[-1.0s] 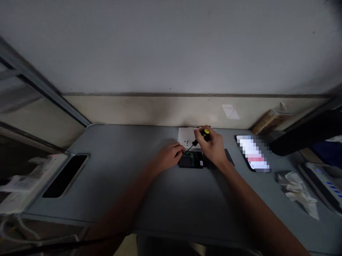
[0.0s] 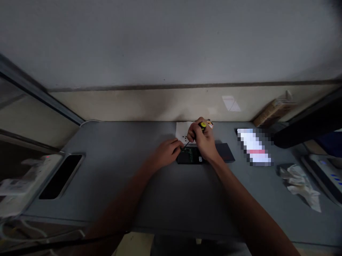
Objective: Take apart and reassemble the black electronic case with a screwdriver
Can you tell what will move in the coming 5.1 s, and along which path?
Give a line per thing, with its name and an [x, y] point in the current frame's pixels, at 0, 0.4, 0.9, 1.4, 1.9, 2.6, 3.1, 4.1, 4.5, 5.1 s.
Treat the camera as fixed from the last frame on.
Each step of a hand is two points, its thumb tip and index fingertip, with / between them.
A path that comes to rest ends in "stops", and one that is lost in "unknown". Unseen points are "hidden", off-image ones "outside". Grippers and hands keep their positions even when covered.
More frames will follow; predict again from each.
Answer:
right hand: [191, 119]/[197, 129] [196, 119]/[194, 126] [206, 115]/[196, 122] [208, 114]/[196, 123] [211, 115]/[195, 125] [200, 121]/[200, 126] [205, 116]/[195, 122] [195, 121]/[200, 131] [196, 123]/[201, 129] [196, 121]/[200, 127]

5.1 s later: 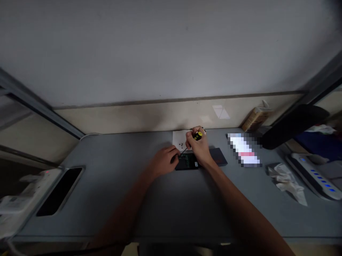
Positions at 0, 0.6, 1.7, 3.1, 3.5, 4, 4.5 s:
black and yellow screwdriver: [190, 144] [194, 140] [197, 163] [208, 141] [204, 149] [205, 150] [201, 144]
black electronic case with circuit board: [187, 162] [187, 162] [188, 163] [192, 157] stops
black case cover: [216, 157] [216, 157] [198, 162] [193, 157] [191, 155] stops
left hand: [176, 156]/[181, 157] [177, 156]/[180, 158] [186, 175]/[188, 155] [183, 156]/[184, 161] [176, 152]/[182, 147] [180, 160]/[182, 159] [180, 159]/[183, 159]
right hand: [188, 129]/[193, 134] [202, 121]/[199, 130] [201, 172]/[190, 160] [221, 129]/[212, 140] [214, 133]/[209, 144] [213, 133]/[208, 145] [207, 135]/[203, 144]

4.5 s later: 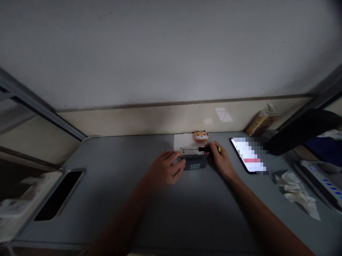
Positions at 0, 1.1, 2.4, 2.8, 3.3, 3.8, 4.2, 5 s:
black and yellow screwdriver: [203, 149] [218, 152] [217, 153] [218, 154] [218, 154] [218, 154] [217, 154] [216, 146]
left hand: [181, 165]/[184, 164] [189, 163]/[195, 160] [193, 163]/[197, 159] [192, 163]/[198, 160] [193, 164]/[198, 158] [195, 164]/[197, 158] [194, 163]/[197, 161] [193, 164]/[199, 162]
right hand: [209, 140]/[205, 148] [233, 133]/[225, 147] [230, 134]/[224, 148] [232, 133]/[224, 149] [234, 133]/[225, 149] [233, 133]/[224, 149] [234, 132]/[225, 149] [235, 134]/[221, 145]

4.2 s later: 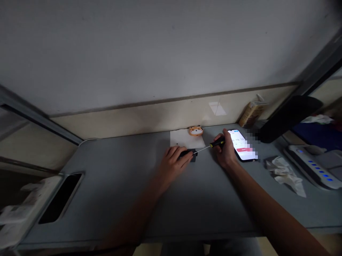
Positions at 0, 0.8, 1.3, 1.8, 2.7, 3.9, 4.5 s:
black and yellow screwdriver: [211, 146] [209, 138] [193, 143] [203, 139] [211, 140] [201, 144] [198, 142]
black electronic case with circuit board: [186, 156] [187, 156] [190, 159] [189, 159] [193, 160] [190, 154] [190, 154]
black case cover: [187, 154] [188, 154] [191, 157] [189, 156] [193, 158] [190, 155] [190, 155]
left hand: [190, 156]/[192, 154] [189, 157]/[194, 155] [190, 163]/[199, 159] [182, 162]/[184, 157] [187, 174]/[187, 154] [174, 152]/[181, 150] [171, 154]/[182, 154]
right hand: [225, 123]/[218, 140] [225, 125]/[214, 136] [198, 139]/[192, 144] [217, 126]/[208, 137] [226, 125]/[215, 137] [216, 128]/[205, 141] [211, 130]/[201, 140]

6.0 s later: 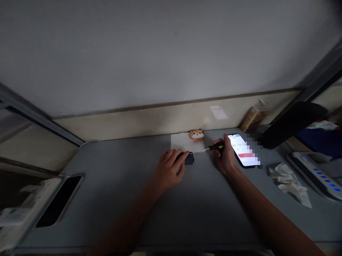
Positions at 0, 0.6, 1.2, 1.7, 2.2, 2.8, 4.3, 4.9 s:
black and yellow screwdriver: [209, 149] [210, 148] [210, 148] [209, 148] [210, 148] [209, 148] [216, 145] [218, 143]
left hand: [181, 160]/[190, 152] [182, 161]/[189, 152] [183, 161]/[189, 150] [183, 161]/[189, 151] [184, 161]/[188, 152] [184, 160]/[189, 151] [170, 151]/[177, 147] [179, 158]/[177, 158]
right hand: [226, 129]/[216, 144] [230, 129]/[217, 144] [227, 130]/[216, 144] [226, 130]/[214, 144] [226, 131]/[217, 143] [227, 129]/[216, 144] [236, 128]/[225, 141] [237, 128]/[228, 140]

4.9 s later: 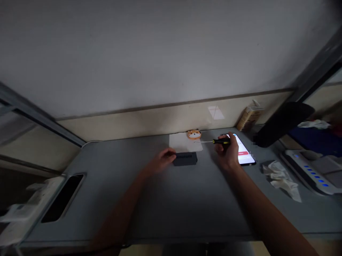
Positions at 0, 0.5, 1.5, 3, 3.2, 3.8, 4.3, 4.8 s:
black and yellow screwdriver: [214, 142] [216, 146] [196, 173] [206, 153] [208, 150] [211, 146] [202, 156] [203, 159]
black electronic case with circuit board: [185, 159] [188, 162] [186, 163] [188, 161] [188, 161] [188, 164] [177, 170] [177, 170]
black case cover: [185, 160] [188, 163] [186, 162] [188, 161] [188, 161] [188, 164] [177, 169] [177, 169]
left hand: [177, 156]/[175, 156] [184, 166]/[182, 157] [180, 158]/[184, 156] [180, 155]/[179, 157] [178, 147]/[177, 148] [187, 166]/[187, 156] [176, 156]/[184, 158] [175, 155]/[181, 157]
right hand: [231, 127]/[223, 139] [233, 129]/[223, 143] [195, 164]/[193, 176] [219, 135]/[208, 149] [224, 133]/[212, 146] [227, 131]/[215, 143] [207, 140]/[202, 154] [207, 143]/[203, 157]

